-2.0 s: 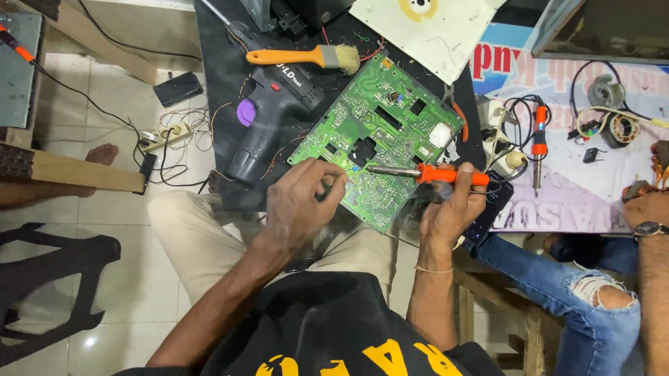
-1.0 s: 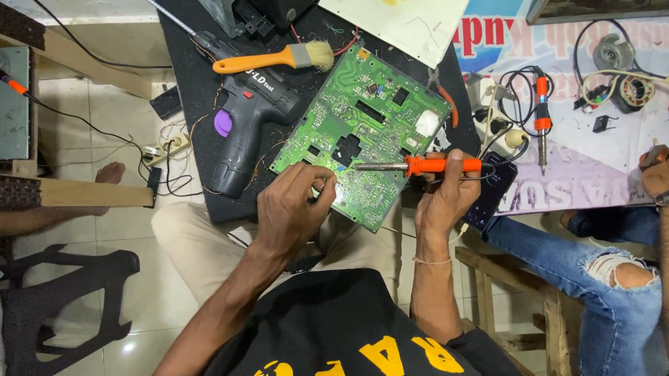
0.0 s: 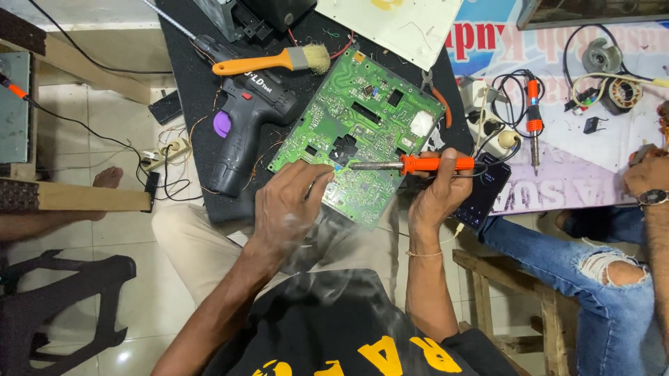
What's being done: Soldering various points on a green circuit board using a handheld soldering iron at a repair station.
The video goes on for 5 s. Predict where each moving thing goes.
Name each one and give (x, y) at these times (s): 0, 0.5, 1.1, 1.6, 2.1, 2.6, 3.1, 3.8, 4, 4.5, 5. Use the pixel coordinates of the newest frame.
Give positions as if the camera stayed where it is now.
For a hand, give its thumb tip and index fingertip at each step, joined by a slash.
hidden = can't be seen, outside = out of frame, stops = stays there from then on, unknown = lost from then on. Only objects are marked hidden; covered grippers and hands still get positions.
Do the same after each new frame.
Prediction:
left hand: (328, 173)/(333, 174) (323, 178)/(329, 174) (324, 174)/(325, 177) (320, 157)/(319, 164) (324, 151)/(319, 161) stops

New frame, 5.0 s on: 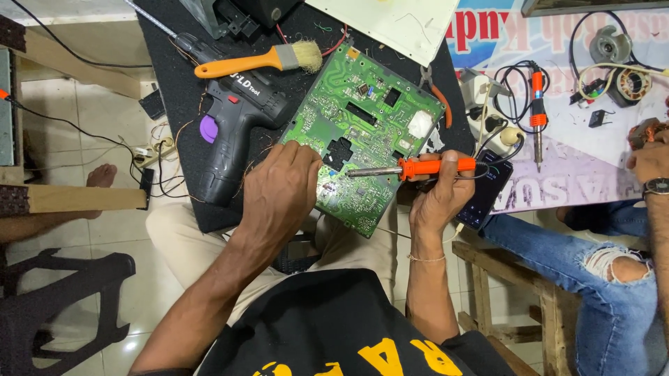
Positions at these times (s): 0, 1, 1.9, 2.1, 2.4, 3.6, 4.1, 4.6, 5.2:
orange-handled soldering iron: (410, 167) (408, 168) (407, 168) (408, 168) (409, 169) (395, 190) (380, 196) (378, 202) (392, 195)
left hand: (317, 156)/(314, 168) (323, 168)/(324, 174) (325, 173)/(325, 175) (328, 173)/(326, 177) (331, 177)/(328, 179) (317, 171)/(312, 175) (315, 172)/(310, 179) (319, 174)/(316, 180) (325, 174)/(323, 179)
right hand: (454, 155)/(448, 158) (453, 156)/(447, 159) (453, 156)/(446, 160) (454, 156)/(446, 161) (454, 156)/(446, 160) (432, 196)/(441, 185) (410, 205)/(423, 193) (405, 213)/(420, 202) (427, 206)/(439, 194)

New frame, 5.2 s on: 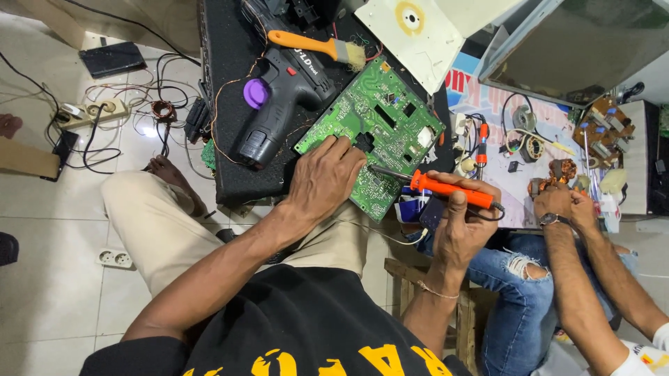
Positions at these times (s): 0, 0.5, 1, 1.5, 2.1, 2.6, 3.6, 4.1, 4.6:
orange-handled soldering iron: (425, 182) (425, 181) (427, 184) (427, 185) (427, 185) (428, 185) (429, 189) (436, 192) (424, 190)
left hand: (362, 158)/(357, 163) (360, 158)/(355, 163) (362, 161)/(359, 164) (353, 166)/(360, 164) (352, 168)/(368, 165) (355, 170)/(371, 167) (357, 170)/(370, 166) (356, 168)/(372, 166) (342, 158)/(350, 155)
right hand: (459, 191)/(464, 184) (458, 190)/(463, 184) (460, 192)/(465, 185) (460, 193)/(465, 186) (460, 193)/(464, 188) (461, 195)/(466, 188) (461, 198)/(466, 192) (470, 203)/(474, 197) (458, 198)/(460, 191)

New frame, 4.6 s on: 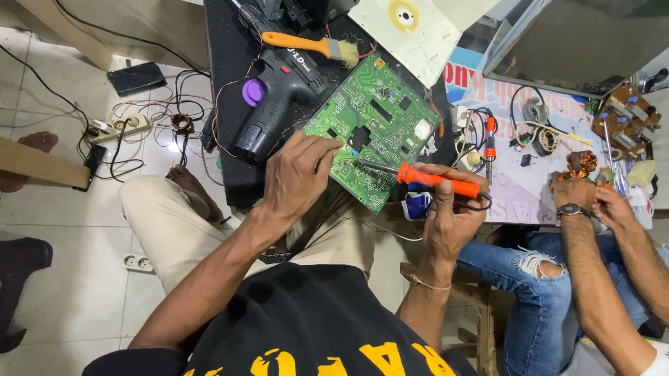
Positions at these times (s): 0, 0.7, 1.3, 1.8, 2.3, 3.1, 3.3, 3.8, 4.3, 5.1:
orange-handled soldering iron: (413, 174) (416, 178) (422, 179) (434, 178) (431, 177) (432, 178) (431, 178) (432, 178) (431, 178) (439, 179)
left hand: (333, 148)/(341, 145) (324, 157)/(333, 154) (349, 150)/(351, 147) (356, 155)/(355, 154) (355, 151)/(358, 150) (356, 154)/(358, 155) (355, 155)/(357, 155) (356, 152)/(355, 153) (361, 149)/(360, 148) (370, 150)/(371, 148)
right hand: (445, 180)/(450, 174) (446, 182)/(450, 178) (452, 187)/(457, 182) (466, 186)/(469, 181) (460, 184)/(464, 178) (461, 185)/(465, 180) (462, 184)/(464, 179) (463, 185)/(465, 179) (462, 184)/(463, 178) (472, 187)/(471, 179)

